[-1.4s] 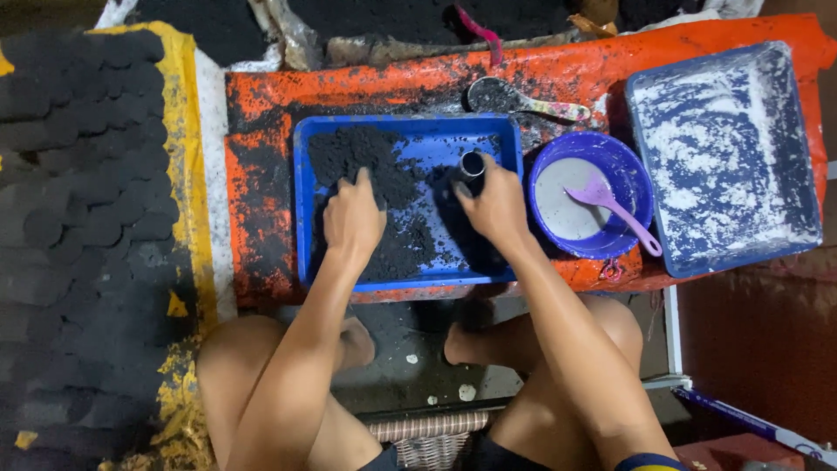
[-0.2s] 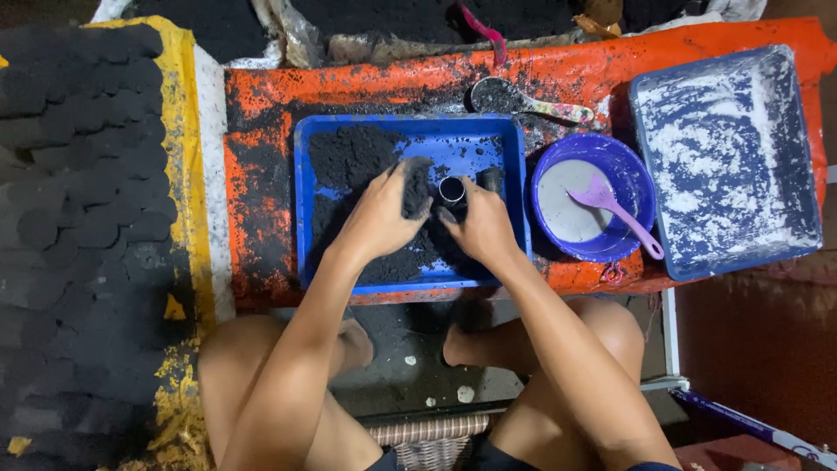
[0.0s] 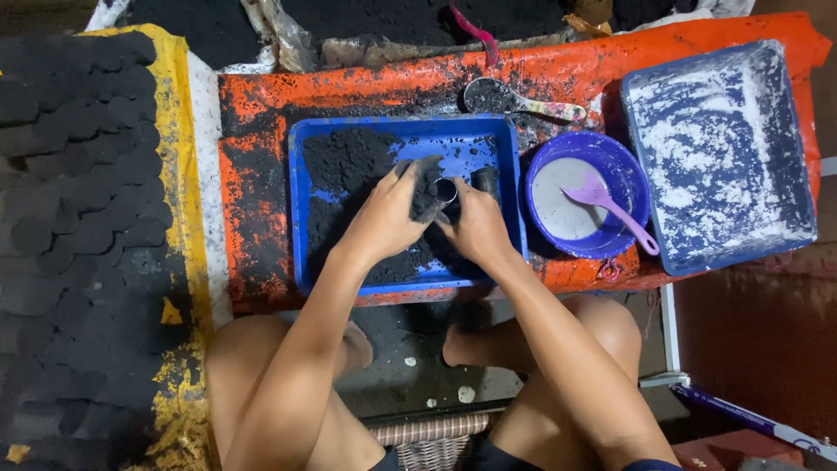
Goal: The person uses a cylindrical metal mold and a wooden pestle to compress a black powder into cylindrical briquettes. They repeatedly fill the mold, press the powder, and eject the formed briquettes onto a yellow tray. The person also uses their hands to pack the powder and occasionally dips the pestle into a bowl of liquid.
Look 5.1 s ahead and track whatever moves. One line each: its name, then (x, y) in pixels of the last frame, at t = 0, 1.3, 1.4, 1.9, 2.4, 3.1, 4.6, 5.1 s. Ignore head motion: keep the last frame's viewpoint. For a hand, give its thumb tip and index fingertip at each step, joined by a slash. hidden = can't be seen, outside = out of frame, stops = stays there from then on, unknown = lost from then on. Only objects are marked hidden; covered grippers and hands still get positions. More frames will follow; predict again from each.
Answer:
left hand: (440, 208)/(427, 167) (444, 212)/(445, 162) (442, 217)/(442, 156) (434, 226)/(440, 170) (429, 215)/(441, 182) (432, 209)/(443, 159) (372, 214)/(370, 197) (429, 213)/(427, 197)
right hand: (434, 215)/(445, 189) (440, 218)/(445, 207) (438, 217)/(443, 206) (438, 216)/(447, 210) (436, 215)/(452, 211) (427, 213)/(442, 204) (442, 216)/(459, 200) (434, 219)/(450, 206)

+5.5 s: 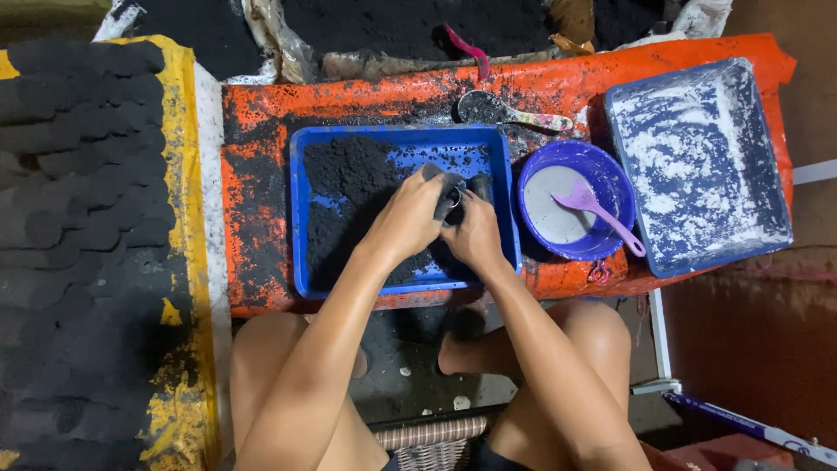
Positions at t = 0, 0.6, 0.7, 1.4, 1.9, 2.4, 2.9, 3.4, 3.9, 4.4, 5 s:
blackened wooden pestle: (480, 187) (480, 187) (480, 187) (480, 187) (480, 187) (480, 187) (480, 187) (480, 187) (479, 205) (535, 196) (417, 248)
left hand: (449, 206)/(448, 183) (427, 178)/(437, 157) (419, 216)/(410, 167) (396, 224)/(401, 199) (450, 212)/(446, 178) (458, 211)/(451, 181) (388, 206)/(386, 188) (442, 227)/(458, 188) (450, 215)/(450, 184) (483, 214)/(447, 163) (372, 153)/(387, 186)
right hand: (428, 218)/(444, 213) (426, 220)/(446, 211) (427, 220)/(447, 210) (436, 221)/(454, 214) (440, 221)/(456, 208) (438, 221)/(454, 212) (437, 223)/(454, 211) (440, 223)/(455, 214) (481, 252)/(491, 222) (531, 233)/(543, 208) (424, 280)/(428, 273)

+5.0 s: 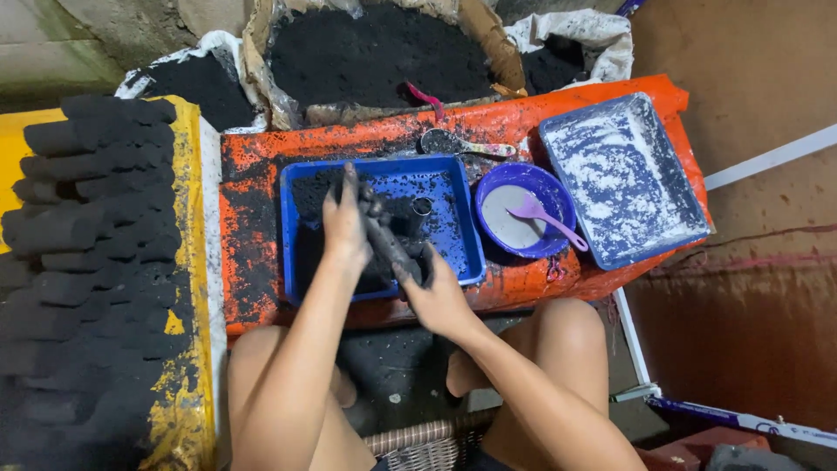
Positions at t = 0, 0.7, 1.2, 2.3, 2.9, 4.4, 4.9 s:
blackened wooden pestle: (391, 245) (400, 230) (460, 188) (430, 189) (430, 187) (424, 194) (429, 197)
left hand: (349, 164)/(363, 191) (355, 162)/(361, 179) (429, 228)/(418, 187) (421, 225)/(418, 205) (419, 231)/(416, 201) (420, 227)/(420, 218) (418, 229)/(419, 223)
right hand: (396, 261)/(400, 256) (416, 262)/(418, 233) (467, 180)/(480, 168) (428, 182)/(439, 165) (429, 171)/(441, 166) (413, 200)/(423, 189) (438, 211)/(422, 181)

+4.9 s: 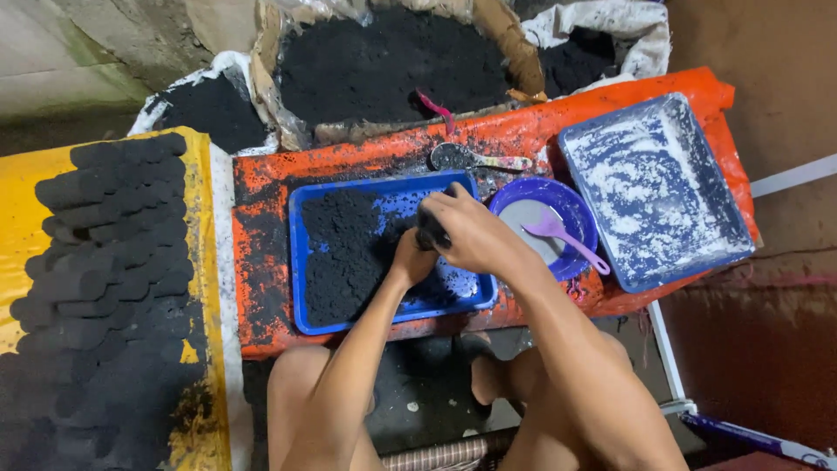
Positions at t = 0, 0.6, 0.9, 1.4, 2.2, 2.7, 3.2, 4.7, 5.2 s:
left hand: (429, 247)/(430, 240) (431, 249)/(434, 246) (433, 243)/(439, 244) (438, 238)/(443, 249) (439, 239)/(440, 249) (436, 239)/(439, 244) (442, 238)/(439, 252) (446, 242)/(446, 245) (447, 242)/(448, 247)
right hand: (439, 244)/(423, 212) (433, 245)/(426, 224) (437, 239)/(432, 226) (418, 235)/(413, 195) (423, 230)/(437, 214) (415, 228)/(424, 217) (422, 227)/(430, 220) (414, 213)/(417, 217) (420, 201)/(428, 221)

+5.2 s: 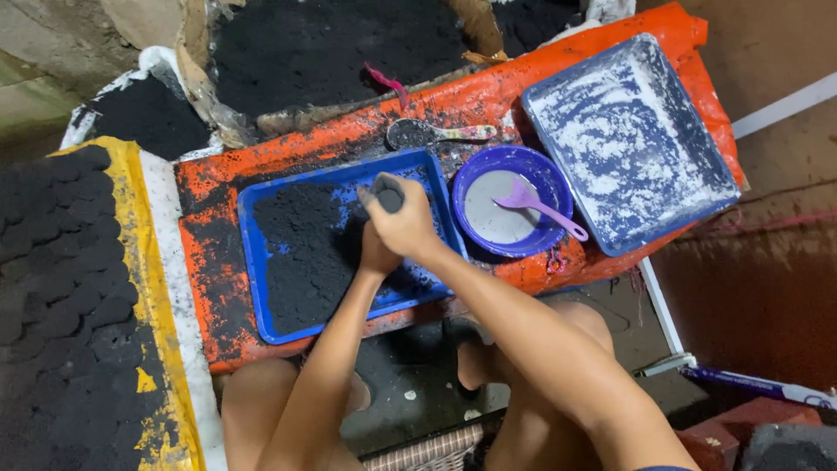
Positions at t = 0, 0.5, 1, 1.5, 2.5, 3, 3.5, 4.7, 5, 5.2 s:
blackened wooden pestle: (388, 201) (388, 205) (392, 199) (383, 207) (378, 199) (378, 205) (371, 203) (383, 201) (384, 208) (379, 208)
right hand: (362, 189)/(375, 211) (375, 191)/(369, 213) (387, 185)/(375, 209) (355, 192)/(356, 207) (368, 165)/(363, 206) (359, 188)/(366, 219) (353, 189)/(361, 218) (389, 183)/(375, 214) (364, 190)/(366, 216) (366, 195)/(383, 222)

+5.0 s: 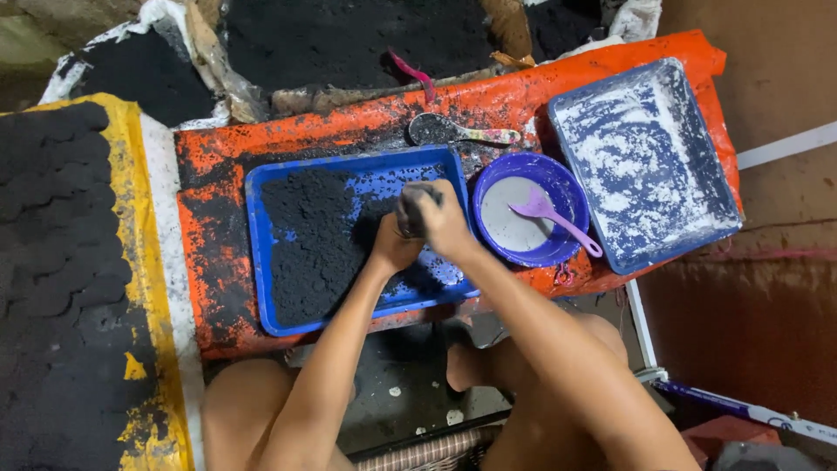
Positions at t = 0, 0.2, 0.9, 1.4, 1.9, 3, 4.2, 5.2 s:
right hand: (396, 189)/(393, 215) (397, 194)/(412, 224) (398, 195)/(410, 225) (419, 186)/(408, 213) (397, 181)/(402, 218) (410, 192)/(401, 224) (407, 180)/(403, 195) (405, 178)/(406, 214)

